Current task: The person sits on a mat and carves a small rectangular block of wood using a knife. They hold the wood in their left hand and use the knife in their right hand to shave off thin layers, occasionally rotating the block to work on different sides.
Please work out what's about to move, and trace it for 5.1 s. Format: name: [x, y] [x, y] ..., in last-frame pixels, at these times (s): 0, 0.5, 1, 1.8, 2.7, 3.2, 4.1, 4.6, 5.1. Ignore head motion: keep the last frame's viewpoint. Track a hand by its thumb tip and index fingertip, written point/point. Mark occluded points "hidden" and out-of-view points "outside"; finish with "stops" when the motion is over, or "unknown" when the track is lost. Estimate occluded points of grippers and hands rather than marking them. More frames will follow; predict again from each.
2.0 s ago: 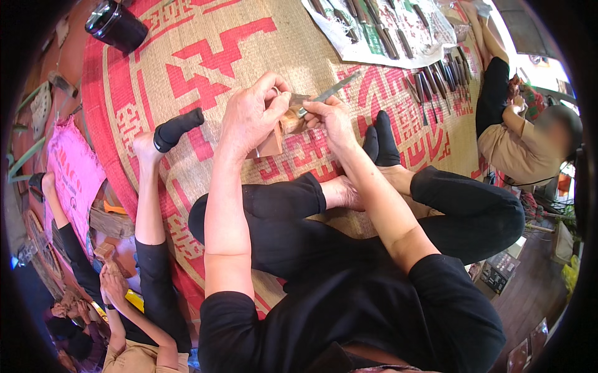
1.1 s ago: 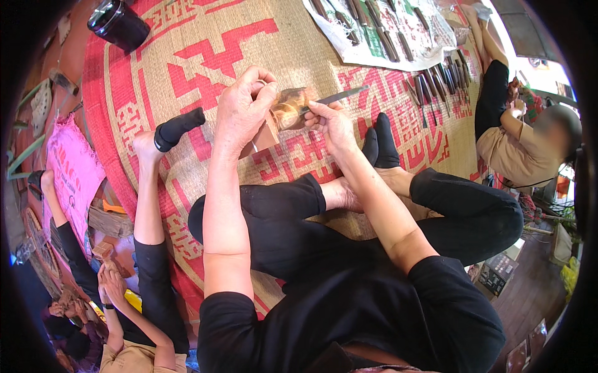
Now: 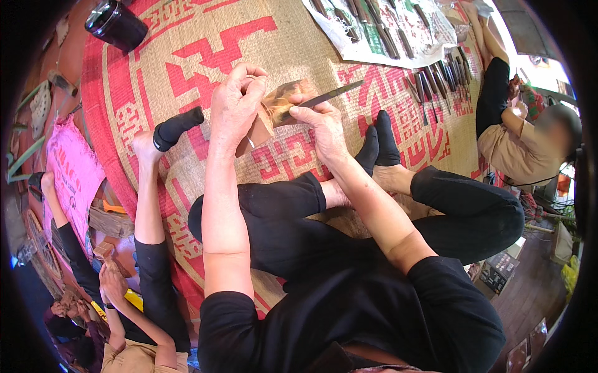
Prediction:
wooden carving with square base: [273, 111] [274, 105] [272, 104] [271, 103] [271, 103] [272, 104] [289, 108] [270, 99] [271, 86]
flat steel carving knife: [325, 97] [337, 86] [337, 85] [338, 85] [332, 85] [318, 84] [344, 85] [333, 82] [329, 79]
left hand: [262, 81]/[263, 80] [260, 75]/[260, 73] [262, 71]/[262, 71] [260, 73]/[260, 71] [260, 71]/[262, 69] [264, 76]/[266, 71] [288, 95]/[290, 90] [231, 65]/[231, 68] [256, 70]/[251, 61]
right hand: [297, 109]/[296, 100] [303, 94]/[304, 90] [314, 89]/[313, 85] [313, 90]/[311, 89] [303, 93]/[300, 87] [294, 97]/[293, 93] [326, 87]/[322, 80] [310, 90]/[307, 82] [307, 83]/[303, 76]

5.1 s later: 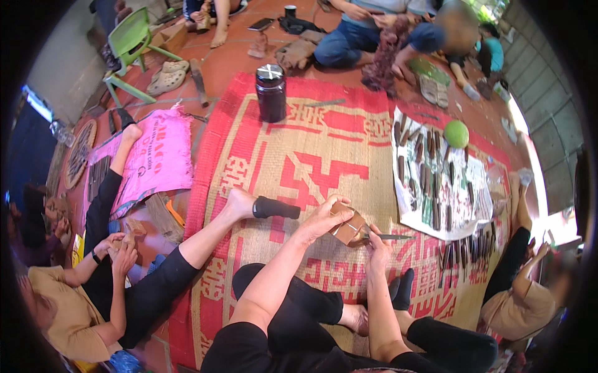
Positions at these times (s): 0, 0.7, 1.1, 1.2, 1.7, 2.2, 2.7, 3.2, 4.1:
wooden carving with square base: [351, 227] [344, 227] [337, 248] [340, 249] [342, 250] [342, 250] [342, 259] [347, 236] [330, 225]
flat steel carving knife: [389, 237] [389, 236] [388, 222] [393, 193] [446, 199] [424, 243] [353, 223] [311, 255] [397, 206]
left hand: [352, 213]/[350, 204] [328, 224]/[334, 215] [319, 244]/[326, 236] [324, 245]/[331, 237] [328, 245]/[335, 237] [325, 246]/[333, 239] [325, 253]/[332, 245] [307, 258]/[313, 246] [293, 222]/[307, 218]
right hand: [373, 234]/[372, 228] [370, 234]/[373, 227] [370, 224]/[371, 223] [390, 190]/[393, 193] [444, 216]/[452, 209] [402, 276]/[400, 268] [341, 261]/[340, 256] [308, 294]/[307, 289] [376, 216]/[378, 213]

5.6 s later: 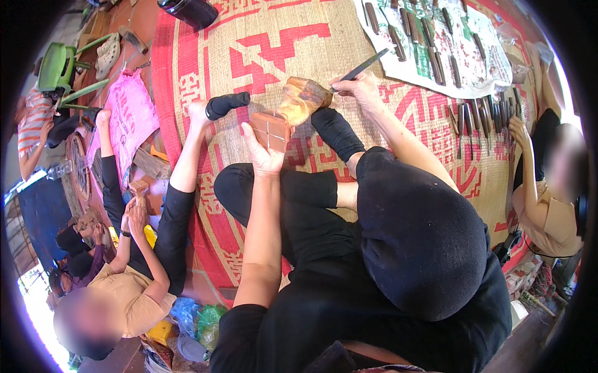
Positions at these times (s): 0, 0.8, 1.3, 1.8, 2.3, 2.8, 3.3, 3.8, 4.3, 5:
flat steel carving knife: [359, 70] [330, 74] [338, 62] [292, 56] [289, 50] [304, 47] [315, 44] [322, 44] [333, 50] [341, 53]
left hand: [242, 125]/[264, 113] [248, 125]/[267, 114] [256, 125]/[269, 115] [257, 125]/[270, 115] [257, 125]/[273, 114] [257, 126]/[273, 115] [259, 128]/[275, 119] [264, 123]/[277, 114] [266, 123]/[279, 113] [261, 124]/[277, 114]
right hand: [338, 84]/[337, 83] [310, 95]/[309, 85] [317, 86]/[318, 80] [311, 81]/[317, 83] [310, 66]/[298, 60] [327, 73]/[316, 70] [322, 62]/[316, 57] [329, 57]/[323, 55] [338, 56]/[327, 53] [353, 61]/[344, 57]

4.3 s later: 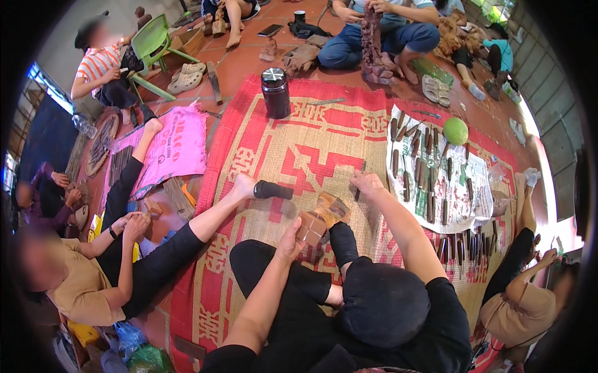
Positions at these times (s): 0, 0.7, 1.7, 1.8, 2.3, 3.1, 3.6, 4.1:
flat steel carving knife: [360, 180] [365, 185] [371, 190] [371, 190] [376, 189] [367, 194] [366, 201] [362, 195]
right hand: [361, 186]/[355, 181] [371, 193]/[366, 188] [369, 192]/[363, 189] [369, 192]/[363, 189] [368, 193]/[367, 193] [365, 186]/[359, 191] [348, 212]/[349, 212] [343, 206]/[344, 204]

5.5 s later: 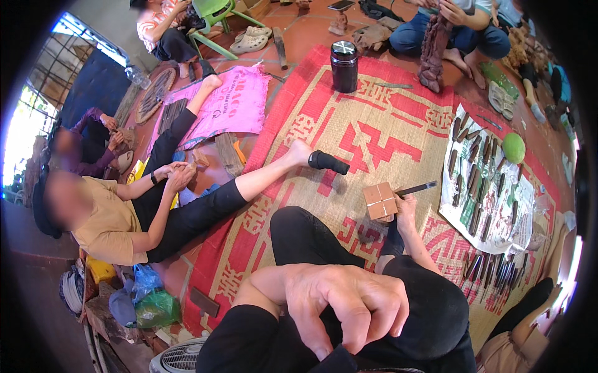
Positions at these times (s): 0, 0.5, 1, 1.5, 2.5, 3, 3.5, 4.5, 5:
wooden carving with square base: [381, 202] [383, 202] [386, 202] [380, 205] [368, 211] [362, 205] stops
left hand: [317, 358]/[347, 355] outside/[359, 372] [392, 216]/[392, 186] [397, 225]/[399, 191] [365, 212]/[362, 197] [336, 189]/[347, 188] [343, 190]/[351, 185] stops

